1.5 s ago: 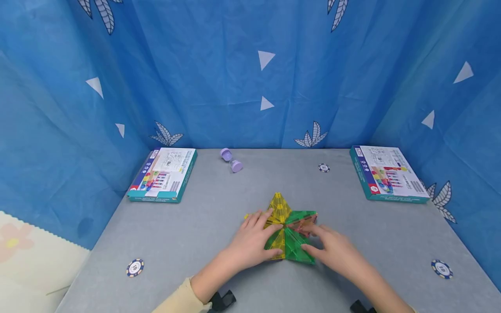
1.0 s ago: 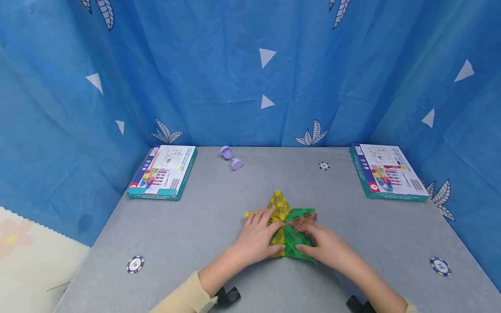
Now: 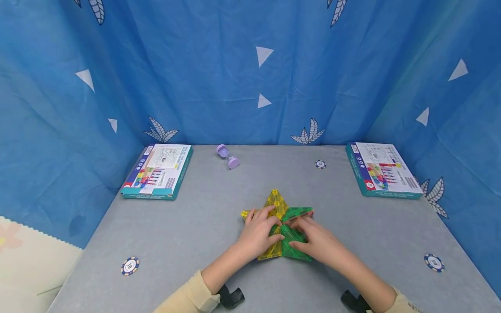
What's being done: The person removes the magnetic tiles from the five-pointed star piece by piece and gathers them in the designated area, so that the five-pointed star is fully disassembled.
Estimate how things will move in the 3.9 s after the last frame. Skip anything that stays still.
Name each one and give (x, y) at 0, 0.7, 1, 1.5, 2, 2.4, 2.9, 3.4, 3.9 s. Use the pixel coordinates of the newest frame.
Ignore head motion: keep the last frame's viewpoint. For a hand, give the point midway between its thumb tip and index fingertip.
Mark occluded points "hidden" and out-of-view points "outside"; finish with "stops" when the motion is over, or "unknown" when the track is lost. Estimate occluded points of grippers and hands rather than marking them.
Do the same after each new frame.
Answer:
green right-triangle magnetic tile: (297, 237) (297, 237) (298, 238) (298, 236) (299, 239) (318, 232) (334, 174) stops
right hand: (289, 239) (289, 241) (290, 242) (292, 243) (301, 245) (319, 230) (342, 172) (343, 174) (340, 194)

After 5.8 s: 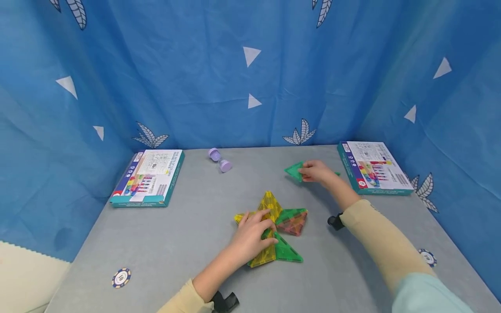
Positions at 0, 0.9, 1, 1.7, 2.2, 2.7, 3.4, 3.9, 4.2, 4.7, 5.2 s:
green right-triangle magnetic tile: (285, 251) (285, 251) (285, 251) (285, 251) (283, 247) (299, 251) (271, 167) (261, 171) stops
right hand: (302, 171) (305, 170) (308, 172) (285, 245) (291, 254) (308, 253) (274, 168) (263, 166) (266, 163) (272, 173) (279, 244)

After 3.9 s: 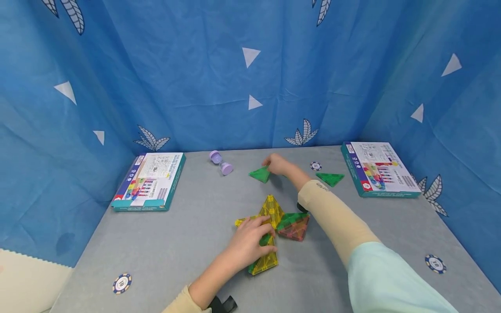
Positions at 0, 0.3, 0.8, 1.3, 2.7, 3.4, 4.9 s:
yellow right-triangle magnetic tile: (268, 260) (268, 260) (268, 260) (268, 260) (269, 258) (269, 258) (340, 199)
right hand: (265, 168) (268, 165) (273, 176) (281, 250) (273, 258) (272, 259) (345, 199)

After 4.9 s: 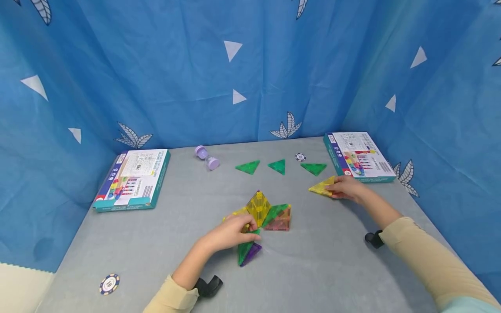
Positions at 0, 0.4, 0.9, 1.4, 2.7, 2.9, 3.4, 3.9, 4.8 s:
purple triangular magnetic tile: (253, 251) (253, 251) (253, 251) (252, 253) (290, 186) stops
left hand: (257, 238) (257, 237) (257, 237) (257, 237) (257, 235) (257, 236) (257, 235) (257, 235) (234, 228)
right hand: (329, 188) (319, 188) (259, 250) (256, 253) (294, 178) (292, 180) (293, 180) (258, 247) (254, 246)

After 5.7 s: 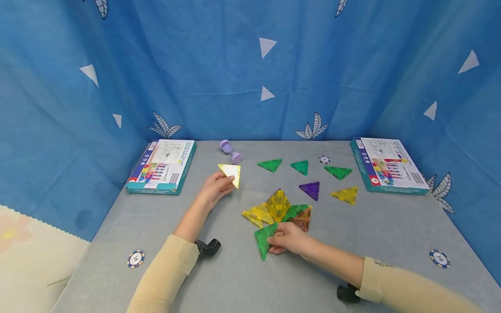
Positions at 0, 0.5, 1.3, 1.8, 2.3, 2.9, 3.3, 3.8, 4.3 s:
green right-triangle magnetic tile: (265, 238) (265, 238) (264, 238) (265, 240) (263, 238) (265, 238) (313, 214) (373, 207) (374, 208)
left hand: (232, 178) (240, 173) (263, 224) (264, 237) (262, 213) (266, 214) stops
right hand: (272, 243) (272, 243) (271, 242) (268, 242) (270, 243) (275, 241) (317, 212) (384, 206) (381, 207)

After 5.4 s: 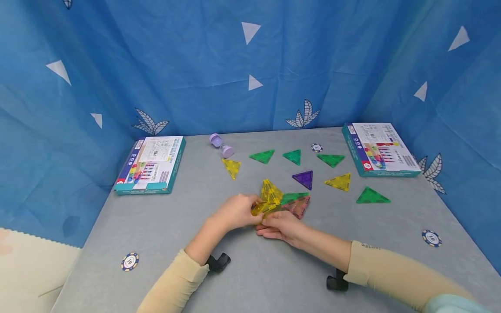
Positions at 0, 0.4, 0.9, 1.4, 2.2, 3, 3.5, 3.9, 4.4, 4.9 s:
yellow equilateral magnetic tile: (259, 223) (262, 223) (271, 231) (284, 166) (270, 175) stops
yellow right-triangle magnetic tile: (261, 206) (262, 207) (260, 207) (258, 205) (260, 205) (256, 207) (203, 171) stops
left hand: (261, 211) (261, 212) (257, 214) (256, 214) (257, 214) (252, 213) (204, 174) (199, 170) (218, 180) (284, 203)
right hand: (260, 224) (263, 229) (278, 229) (287, 162) (273, 168) (284, 208) (288, 209) stops

